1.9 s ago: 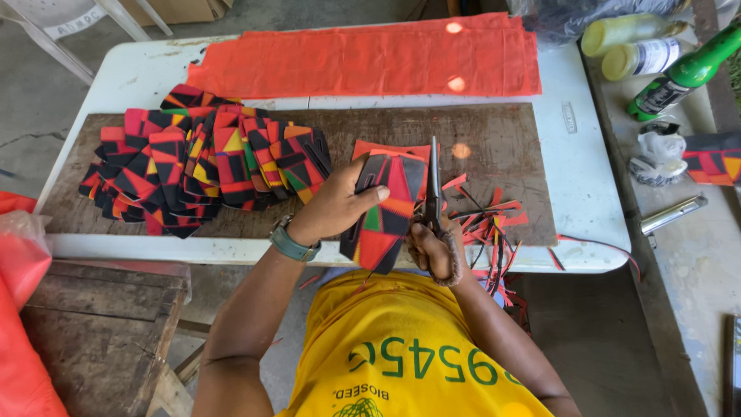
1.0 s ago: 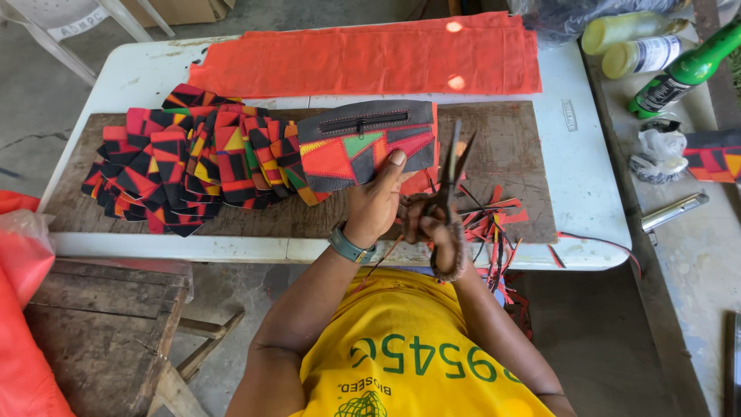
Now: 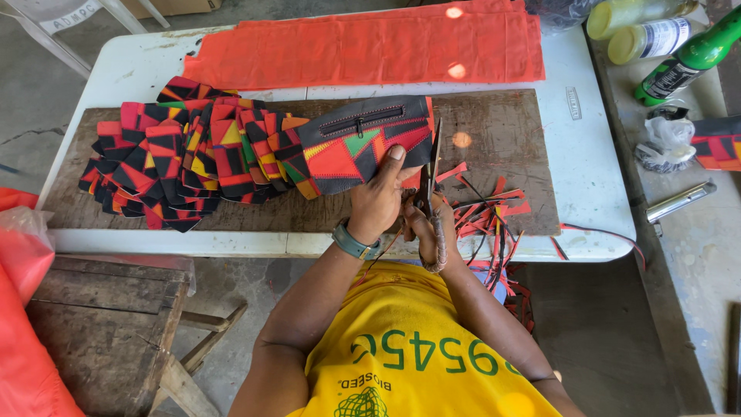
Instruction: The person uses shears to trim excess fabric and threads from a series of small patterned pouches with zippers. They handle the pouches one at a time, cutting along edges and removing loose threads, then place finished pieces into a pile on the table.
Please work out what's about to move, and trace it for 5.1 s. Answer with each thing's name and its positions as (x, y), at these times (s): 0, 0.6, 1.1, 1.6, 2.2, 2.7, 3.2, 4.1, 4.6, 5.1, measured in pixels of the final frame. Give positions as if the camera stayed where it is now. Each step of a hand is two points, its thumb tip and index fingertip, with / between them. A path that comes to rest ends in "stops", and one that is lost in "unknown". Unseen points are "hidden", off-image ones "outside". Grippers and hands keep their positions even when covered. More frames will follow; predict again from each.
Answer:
large metal shears: (430, 195) (434, 196) (439, 193) (436, 190) (485, 182) (502, 183) (506, 184) (510, 181) (516, 180) (534, 175)
patchwork zipper pouch with pink, red and green panels: (367, 144) (378, 155) (382, 157) (381, 152) (322, 148) (305, 153) (292, 149) (288, 157) stops
patchwork zipper pouch with yellow end and orange lining: (393, 159) (393, 159) (393, 159) (393, 159) (393, 159) (393, 159) (393, 159) (413, 172) (461, 199) (474, 189)
left hand: (397, 153)/(402, 140) (406, 167)/(413, 174) (406, 170)/(411, 164) (406, 167)/(405, 154) (337, 172)/(337, 157) (329, 175)/(316, 151) (314, 188)/(306, 168) (386, 175)/(364, 137) (409, 194)/(394, 185) (392, 179)/(375, 165)
right hand: (409, 208)/(409, 214) (411, 205)/(408, 211) (415, 203)/(410, 211) (413, 199)/(410, 213) (458, 191)/(450, 203) (481, 187)/(476, 198) (484, 186)/(476, 198) (483, 186)/(474, 198) (504, 193)/(479, 198) (494, 186)/(488, 180)

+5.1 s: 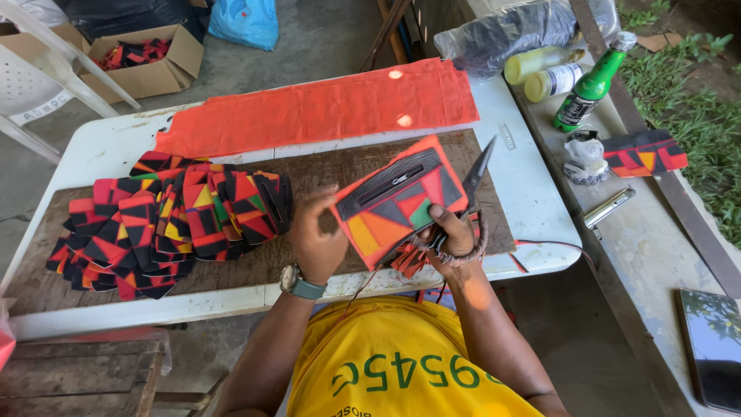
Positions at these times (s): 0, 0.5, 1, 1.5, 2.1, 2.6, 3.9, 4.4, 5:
large metal shears: (467, 197) (450, 206) (441, 200) (436, 239) (397, 228) stops
patchwork zipper pouch with yellow end and orange lining: (398, 200) (379, 199) (358, 205) (321, 153) (330, 145) (332, 149) (336, 167) (335, 165) (343, 183)
left hand: (350, 214)/(333, 204) (372, 219)/(382, 205) (384, 242)/(391, 219) (346, 192)/(348, 170) (357, 186)/(358, 172) (359, 188)/(362, 176) (349, 189)/(351, 181) (345, 182)/(348, 176) (348, 195)/(349, 184)
right hand: (437, 210)/(432, 206) (404, 227)/(401, 232) (400, 218)/(406, 219) (409, 263)/(414, 266) (378, 248)/(381, 244) (380, 242)/(380, 249) (379, 244)/(380, 252) (379, 246)/(374, 249) (380, 245)/(380, 254)

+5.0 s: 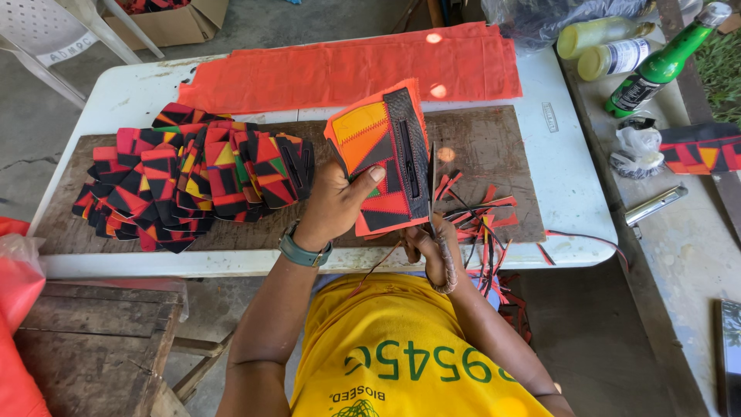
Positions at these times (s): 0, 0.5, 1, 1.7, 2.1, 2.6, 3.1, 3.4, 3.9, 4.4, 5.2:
large metal shears: (432, 213) (431, 215) (429, 214) (434, 214) (435, 211) (436, 210) (441, 208) (461, 190) (469, 178) (425, 210) (421, 207)
patchwork zipper pouch with yellow end and orange lining: (382, 159) (385, 173) (383, 173) (390, 187) (396, 202) (394, 204) (392, 215) (383, 241) (376, 156) (358, 143) (354, 146)
left hand: (382, 171)/(384, 159) (384, 182)/(386, 171) (381, 181)/(385, 165) (385, 193)/(391, 167) (391, 206)/(396, 184) (390, 207)/(397, 186) (391, 218)/(396, 209) (378, 237)/(398, 195) (386, 174)/(394, 169) (386, 160)/(381, 138) (392, 159)/(396, 143)
right hand: (410, 227)/(407, 236) (407, 229)/(404, 226) (409, 232)/(406, 240) (416, 234)/(410, 245) (419, 228)/(411, 209) (414, 228)/(405, 233) (420, 223)/(413, 232) (432, 224)/(438, 220) (436, 194)/(425, 203) (404, 225)/(399, 223) (403, 214)/(403, 208)

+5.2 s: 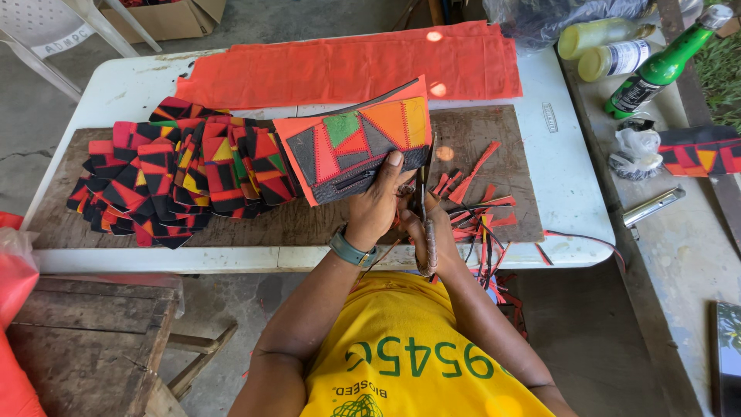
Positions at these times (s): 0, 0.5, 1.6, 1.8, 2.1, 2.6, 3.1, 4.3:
large metal shears: (423, 206) (427, 203) (445, 199) (446, 202) (447, 201) (425, 222) (426, 218) (428, 216)
patchwork zipper pouch with yellow end and orange lining: (357, 144) (360, 142) (378, 170) (382, 169) (383, 162) (375, 126) (376, 132) (389, 154)
left hand: (395, 157)/(399, 141) (397, 158)/(401, 141) (407, 189)/(411, 180) (406, 189)/(411, 180) (405, 182)/(409, 177) (374, 163)/(380, 145) (381, 168)/(382, 151) (389, 182)/(394, 168)
right hand: (404, 213)/(405, 206) (407, 212)/(404, 222) (422, 210)/(412, 202) (424, 210)/(418, 216) (424, 219)/(414, 225) (406, 240)/(399, 223) (408, 227)/(401, 225) (408, 229)/(405, 232)

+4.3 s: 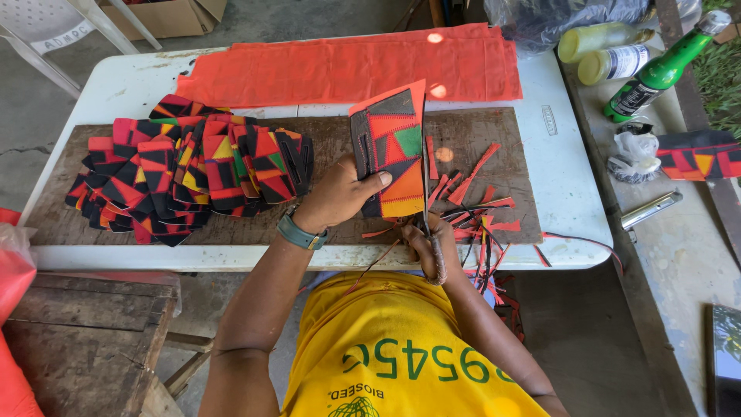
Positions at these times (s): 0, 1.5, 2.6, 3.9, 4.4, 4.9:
large metal shears: (427, 214) (429, 216) (429, 220) (433, 214) (430, 207) (443, 206)
patchwork zipper pouch with yellow end and orange lining: (389, 152) (397, 192) (394, 185) (397, 198) (398, 204) (394, 213)
left hand: (389, 180)/(394, 166) (394, 192)/(399, 177) (391, 182)/(393, 172) (395, 193)/(399, 172) (399, 197)/(401, 176) (398, 207)/(404, 183)
right hand: (407, 228)/(405, 230) (405, 224)/(401, 207) (405, 234)/(408, 250) (417, 235)/(404, 208) (409, 220)/(399, 198) (421, 221)/(422, 234)

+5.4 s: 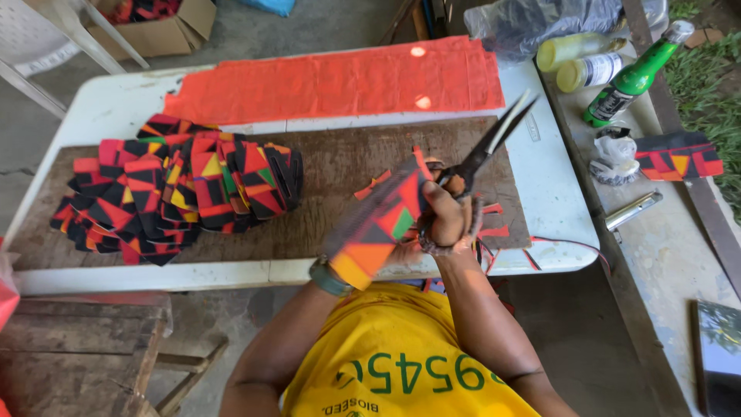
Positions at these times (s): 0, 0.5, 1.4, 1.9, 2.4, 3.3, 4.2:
large metal shears: (465, 171) (413, 216) (414, 214) (414, 216) (426, 212) (429, 204) (522, 183)
patchwork zipper pouch with yellow end and orange lining: (377, 225) (340, 166) (348, 168) (352, 165) (368, 177) (377, 181) (291, 179)
left hand: (399, 202)/(405, 182) (385, 173)/(382, 162) (389, 176)/(389, 166) (388, 172)/(386, 164) (399, 189)/(399, 182) (408, 196)/(405, 185) (356, 249)/(341, 216)
right hand: (430, 182)/(430, 179) (394, 233)/(389, 226) (395, 226)/(394, 236) (393, 227)/(395, 238) (403, 224)/(399, 232) (407, 221)/(404, 235) (500, 194)/(490, 206)

